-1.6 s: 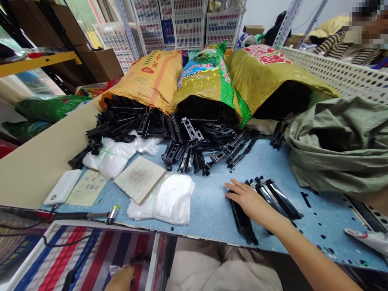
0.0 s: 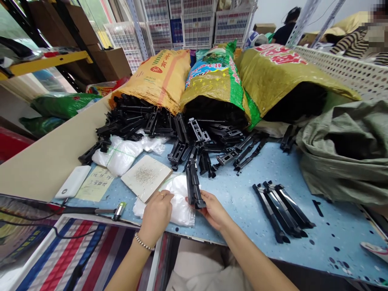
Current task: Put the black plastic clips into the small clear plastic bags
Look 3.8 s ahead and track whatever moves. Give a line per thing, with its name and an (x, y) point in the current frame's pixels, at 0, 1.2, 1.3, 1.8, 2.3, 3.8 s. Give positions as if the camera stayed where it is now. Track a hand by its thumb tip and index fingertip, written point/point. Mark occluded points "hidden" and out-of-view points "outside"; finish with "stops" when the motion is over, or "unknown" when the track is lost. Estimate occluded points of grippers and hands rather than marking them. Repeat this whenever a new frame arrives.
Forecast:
pair of black plastic clips: (194, 184) (147, 253) (143, 258) hidden hidden hidden
pair of black plastic clips: (273, 212) (270, 208) (268, 209) (251, 209) (212, 198) (198, 176)
small clear plastic bag: (180, 207) (136, 253) (133, 257) hidden hidden hidden
small clear plastic bag: hidden hidden hidden (183, 195) (183, 195) (181, 206)
right hand: (196, 195)/(193, 197) (278, 213)/(273, 202) (281, 218)/(275, 205) (262, 219)/(259, 209) (213, 210)/(209, 202) (196, 190)/(195, 188)

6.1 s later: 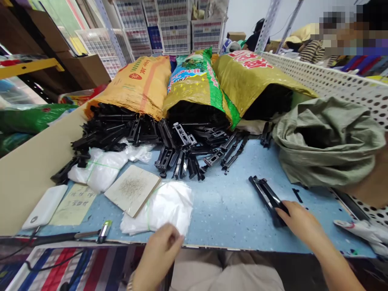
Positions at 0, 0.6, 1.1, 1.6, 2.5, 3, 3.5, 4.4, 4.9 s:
pair of black plastic clips: (269, 200) (194, 204) (187, 200) (191, 226) (194, 231) hidden hidden hidden hidden
pair of black plastic clips: hidden hidden hidden hidden hidden (215, 158) (218, 162) (225, 228) (209, 208)
left hand: (183, 239)/(180, 245) (182, 213)/(178, 217) (161, 215)/(167, 215) (159, 220)/(164, 198) (169, 236)/(176, 205) unknown
right hand: (277, 209)/(278, 209) (197, 216)/(190, 216) (189, 208)/(186, 209) (198, 235)/(187, 246) (201, 235)/(191, 249) (201, 210)/(191, 201) (219, 166)/(217, 154) (231, 207)/(229, 199) (222, 235)/(218, 232)

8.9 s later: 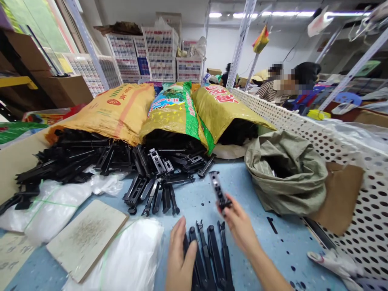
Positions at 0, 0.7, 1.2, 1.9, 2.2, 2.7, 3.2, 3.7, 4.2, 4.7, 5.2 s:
pair of black plastic clips: (221, 257) (221, 257) (221, 257) (221, 257) (221, 257) (221, 257) (221, 257) (234, 248) (220, 279) stops
pair of black plastic clips: (219, 192) (181, 254) (161, 268) (183, 254) stops
pair of black plastic clips: (207, 166) (207, 166) (207, 166) (207, 187) (186, 252) (186, 271) (181, 273) (174, 266) outside (161, 260) (150, 252)
small clear plastic bag: hidden hidden hidden hidden hidden hidden hidden hidden (140, 260) (135, 272) (135, 261)
left hand: (189, 239)/(184, 220) (191, 240)/(189, 237) (162, 248)/(157, 239) (180, 248)/(180, 232) (189, 245)/(195, 232) (193, 257)/(192, 251) (188, 259)/(190, 256) (173, 249)/(177, 253) (154, 276)/(156, 281) (139, 262)/(135, 275) (145, 272)/(146, 265)
right hand: (225, 207)/(225, 194) (199, 246)/(197, 254) (210, 199)/(205, 196) (212, 195)/(206, 191) (213, 263)/(203, 259) (201, 234)/(200, 239) outside (232, 245)/(234, 225) outside/(184, 271) (166, 286)/(161, 275) (158, 276)/(152, 266)

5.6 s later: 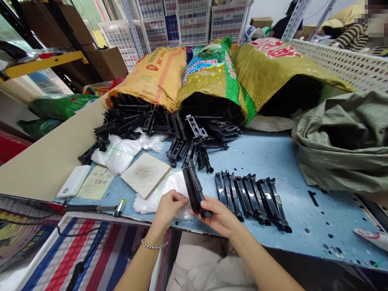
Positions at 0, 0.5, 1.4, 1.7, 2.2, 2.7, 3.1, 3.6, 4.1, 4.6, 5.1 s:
pair of black plastic clips: (223, 190) (223, 190) (223, 190) (223, 190) (213, 189) (223, 193) (223, 195) (201, 191) (208, 194) (222, 193) (243, 191)
pair of black plastic clips: (195, 188) (196, 185) (198, 206) (168, 239) hidden hidden hidden hidden hidden hidden hidden
small clear plastic bag: (182, 204) (184, 202) (192, 196) (168, 229) hidden hidden hidden hidden hidden hidden hidden
small clear plastic bag: hidden hidden hidden (193, 196) (193, 196) (198, 200) (195, 194) (188, 198) (194, 204) (202, 203) (213, 196)
left hand: (189, 200)/(181, 202) (186, 196)/(180, 195) (192, 233)/(206, 209) (164, 280)/(178, 248) (167, 237)/(171, 239) (193, 192)/(195, 196) (197, 196)/(199, 199) (195, 193)/(195, 198) (195, 197)/(194, 188) (200, 198)/(194, 192) (201, 200)/(209, 186)
right hand: (200, 204)/(194, 201) (201, 199)/(198, 199) (208, 212)/(200, 224) (208, 234)/(195, 221) (226, 180)/(217, 178) (224, 198)/(215, 197) (224, 201)/(217, 199) (208, 199)/(203, 200) (214, 204)/(208, 203) (221, 201)/(217, 203) (244, 203)/(235, 203)

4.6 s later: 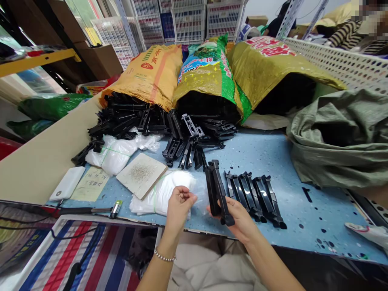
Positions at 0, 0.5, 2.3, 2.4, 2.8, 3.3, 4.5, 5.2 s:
pair of black plastic clips: (235, 188) (235, 188) (234, 194) (229, 195) (218, 196) (209, 195) (189, 202) (144, 251)
pair of black plastic clips: (218, 192) (237, 190) hidden (143, 270) hidden hidden hidden hidden
small clear plastic bag: (199, 202) (209, 196) hidden (121, 265) hidden hidden hidden hidden
small clear plastic bag: hidden hidden hidden hidden (174, 194) (176, 196) (174, 193) (132, 251)
left hand: (196, 197)/(191, 191) (198, 199)/(205, 185) unknown
right hand: (217, 200)/(214, 202) (239, 202)/(231, 202) (235, 202)/(235, 190) (237, 200)/(235, 188) (228, 201)/(227, 197) (214, 202)/(211, 201) (192, 208)/(187, 215) (253, 187)/(237, 182)

